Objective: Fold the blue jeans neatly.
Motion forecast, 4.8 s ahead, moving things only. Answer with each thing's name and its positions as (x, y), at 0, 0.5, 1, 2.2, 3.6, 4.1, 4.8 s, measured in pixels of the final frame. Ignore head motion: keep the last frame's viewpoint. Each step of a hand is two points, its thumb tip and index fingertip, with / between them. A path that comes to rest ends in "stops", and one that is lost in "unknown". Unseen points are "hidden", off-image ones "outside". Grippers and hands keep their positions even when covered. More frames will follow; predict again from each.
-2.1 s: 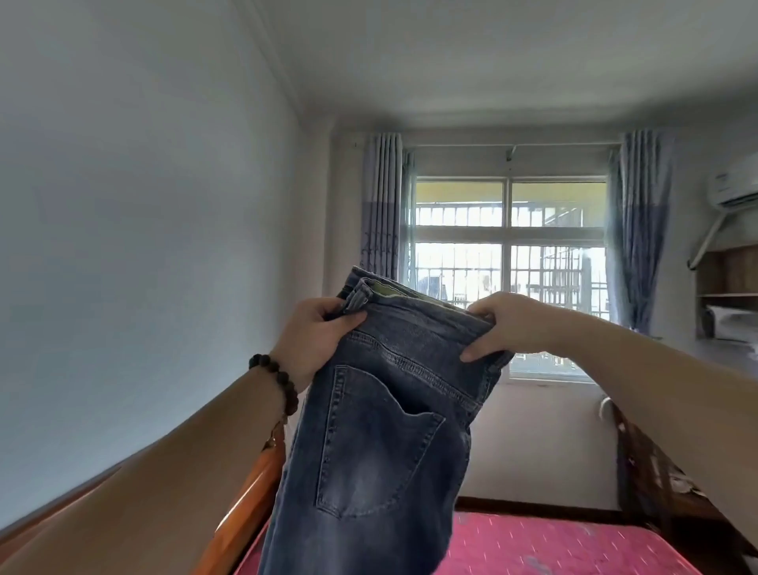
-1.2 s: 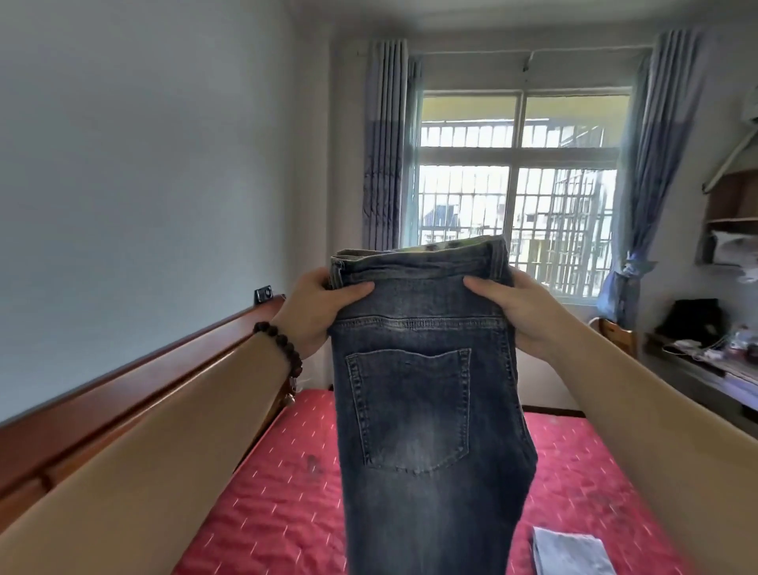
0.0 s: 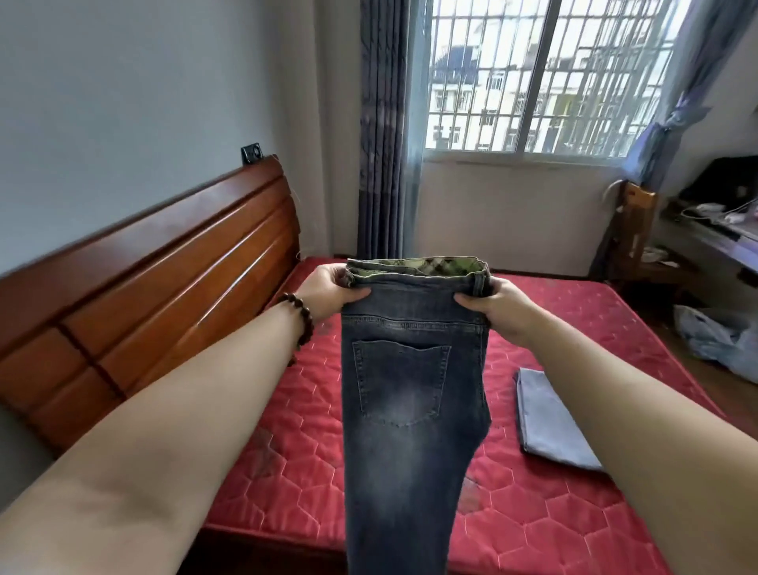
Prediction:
blue jeans: (409, 433) (399, 420) (396, 403) (402, 438) (392, 420) (396, 427) (396, 427)
left hand: (367, 293)/(369, 280) (366, 305)/(365, 295) (371, 295)/(368, 293) (377, 352)/(374, 352) (384, 361)/(382, 357) (394, 379)/(387, 368) (386, 447)/(385, 432)
right hand: (453, 300)/(451, 287) (427, 309)/(426, 294) (415, 298)/(415, 290) (413, 356)/(415, 356) (423, 366)/(420, 360) (404, 381)/(410, 370) (392, 451)/(396, 436)

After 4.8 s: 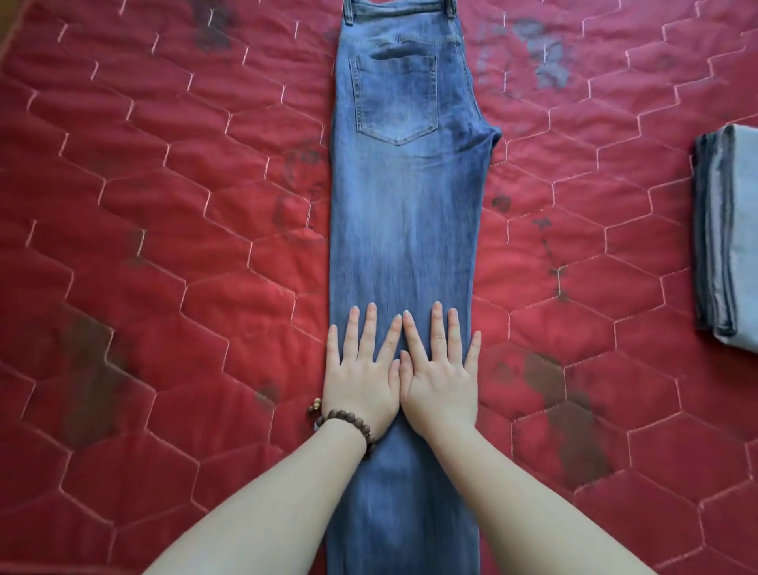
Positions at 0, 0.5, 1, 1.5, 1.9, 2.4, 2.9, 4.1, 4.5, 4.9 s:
blue jeans: (403, 255) (403, 255) (405, 257) (402, 271) (399, 282) (395, 280) (395, 297) (411, 245) (407, 217) (406, 222)
left hand: (394, 353)/(389, 311) (399, 538)/(393, 477) (360, 556)/(337, 506) (336, 554)/(335, 559) outside outside outside (374, 427)/(393, 415) (356, 209)/(368, 204) (348, 199)/(351, 218)
right hand: (407, 352)/(414, 314) (412, 524)/(425, 472) (443, 561)/(472, 509) (469, 563)/(469, 559) (451, 574)/outside outside outside (549, 435)/(530, 407) (477, 220)/(466, 224) (456, 198)/(453, 204)

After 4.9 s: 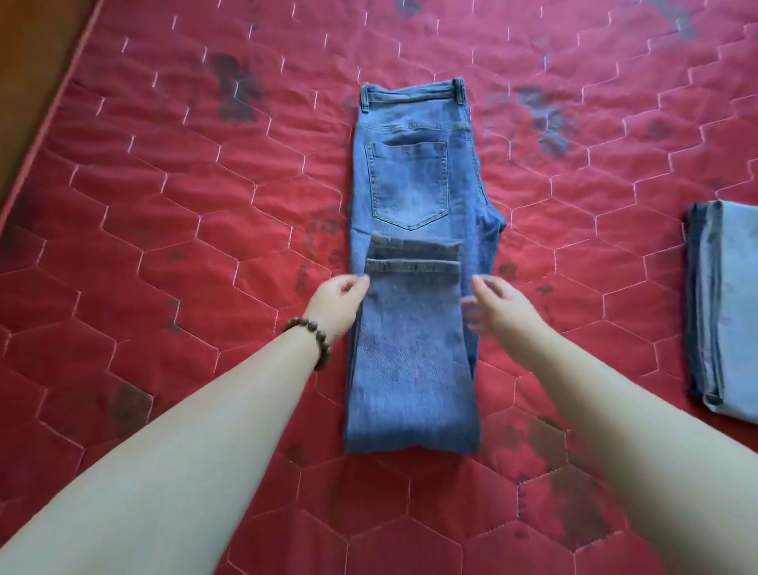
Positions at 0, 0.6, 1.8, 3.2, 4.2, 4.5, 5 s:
blue jeans: (417, 279) (413, 266) (418, 272) (417, 273) (417, 273) (425, 289) (409, 225)
left hand: (368, 281)/(370, 295) (388, 314)/(390, 308) (372, 406)/(364, 423) (409, 319)/(411, 287) (358, 331)/(409, 312) (358, 339)/(398, 338) (370, 255)/(370, 259)
right hand: (467, 282)/(463, 282) (439, 301)/(439, 308) (462, 410)/(467, 415) (419, 314)/(422, 279) (485, 335)/(429, 322) (486, 330)/(435, 325) (445, 253)/(455, 267)

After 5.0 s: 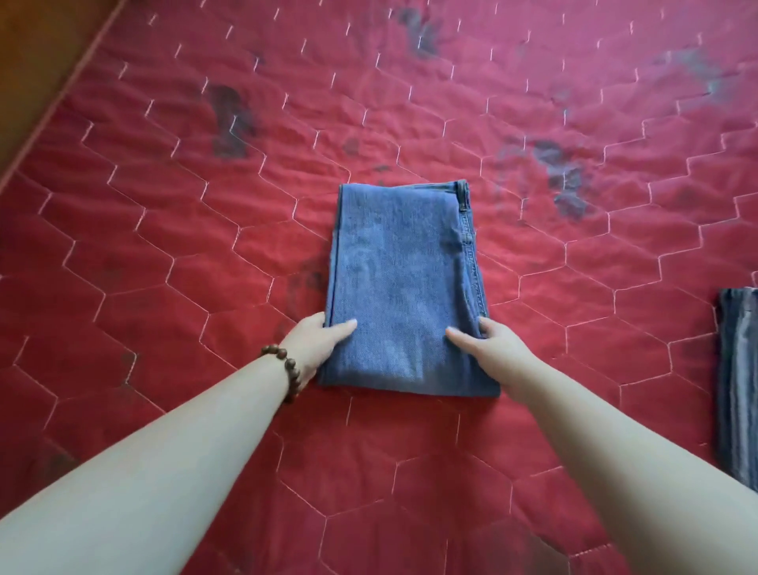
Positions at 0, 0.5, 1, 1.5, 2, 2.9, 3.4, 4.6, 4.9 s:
blue jeans: (403, 290) (408, 318) (411, 314) (411, 319) (411, 319) (407, 315) (418, 439) outside outside
left hand: (356, 320)/(356, 322) (362, 347)/(357, 363) (341, 252)/(339, 243) (400, 261)/(395, 224) (393, 265)/(397, 241) (381, 362)/(373, 329) (374, 505)/(369, 453) outside outside
right hand: (441, 327)/(452, 341) (455, 353)/(480, 366) (456, 260)/(458, 259) (409, 259)/(409, 226) (422, 260)/(423, 231) (442, 354)/(467, 319) (456, 491)/(490, 450) outside outside

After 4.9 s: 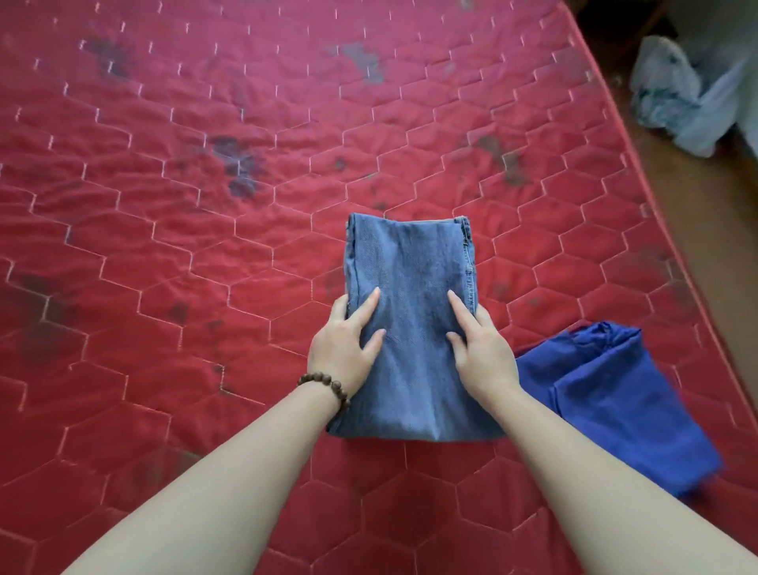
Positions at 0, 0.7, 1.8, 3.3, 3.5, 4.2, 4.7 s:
blue jeans: (411, 326) (416, 320) (416, 319) (359, 334) (358, 340) (359, 375) (347, 377)
stack of folded grey trousers: (457, 311) (457, 311) (457, 311) (333, 272) (361, 258) (458, 335) (460, 374)
left hand: (382, 328)/(376, 285) (379, 349)/(368, 306) (408, 330)/(401, 294) (334, 368)/(300, 334) (333, 367)/(302, 330) (346, 409)/(326, 361) (562, 485)/(517, 413)
right hand: (452, 329)/(452, 288) (452, 340)/(458, 306) (415, 328)/(416, 291) (398, 295)/(410, 249) (399, 300)/(416, 256) (423, 389)/(453, 348) (614, 465)/(622, 410)

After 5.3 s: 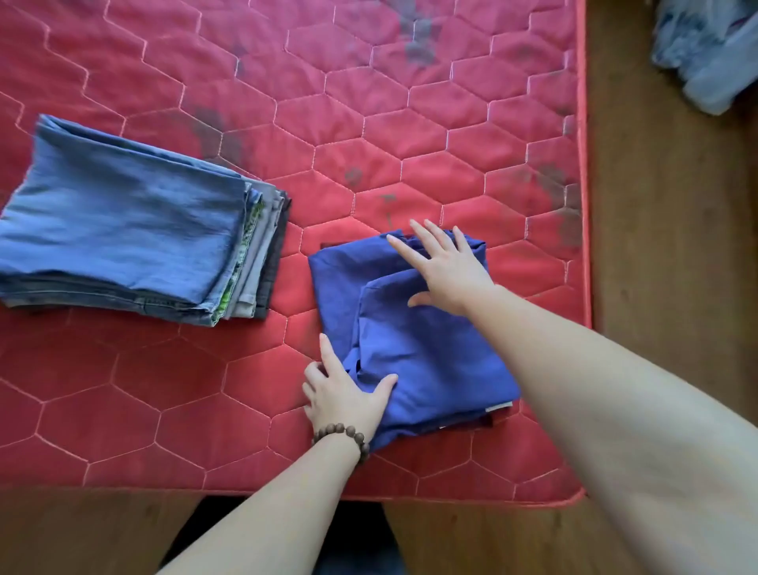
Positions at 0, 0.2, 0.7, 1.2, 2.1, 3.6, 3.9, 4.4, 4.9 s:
folded shirt stack with royal blue top: (412, 338) (412, 337) (410, 327) (413, 321) (413, 320) (111, 218) (118, 213) (125, 211) (125, 211)
left hand: (395, 374)/(320, 336) (385, 374)/(333, 364) (365, 293)/(348, 272) (383, 290)/(346, 216) (356, 309)/(345, 295) (30, 205)/outside (33, 194)/outside (73, 188)/(105, 167) (123, 214)/(131, 169)
right hand: (407, 298)/(392, 230) (392, 297)/(366, 230) (431, 293)/(467, 277) (445, 317)/(507, 283) (451, 325)/(464, 287) (180, 233)/(180, 192) (180, 226)/(184, 186) (119, 202)/(126, 170) (156, 214)/(174, 178)

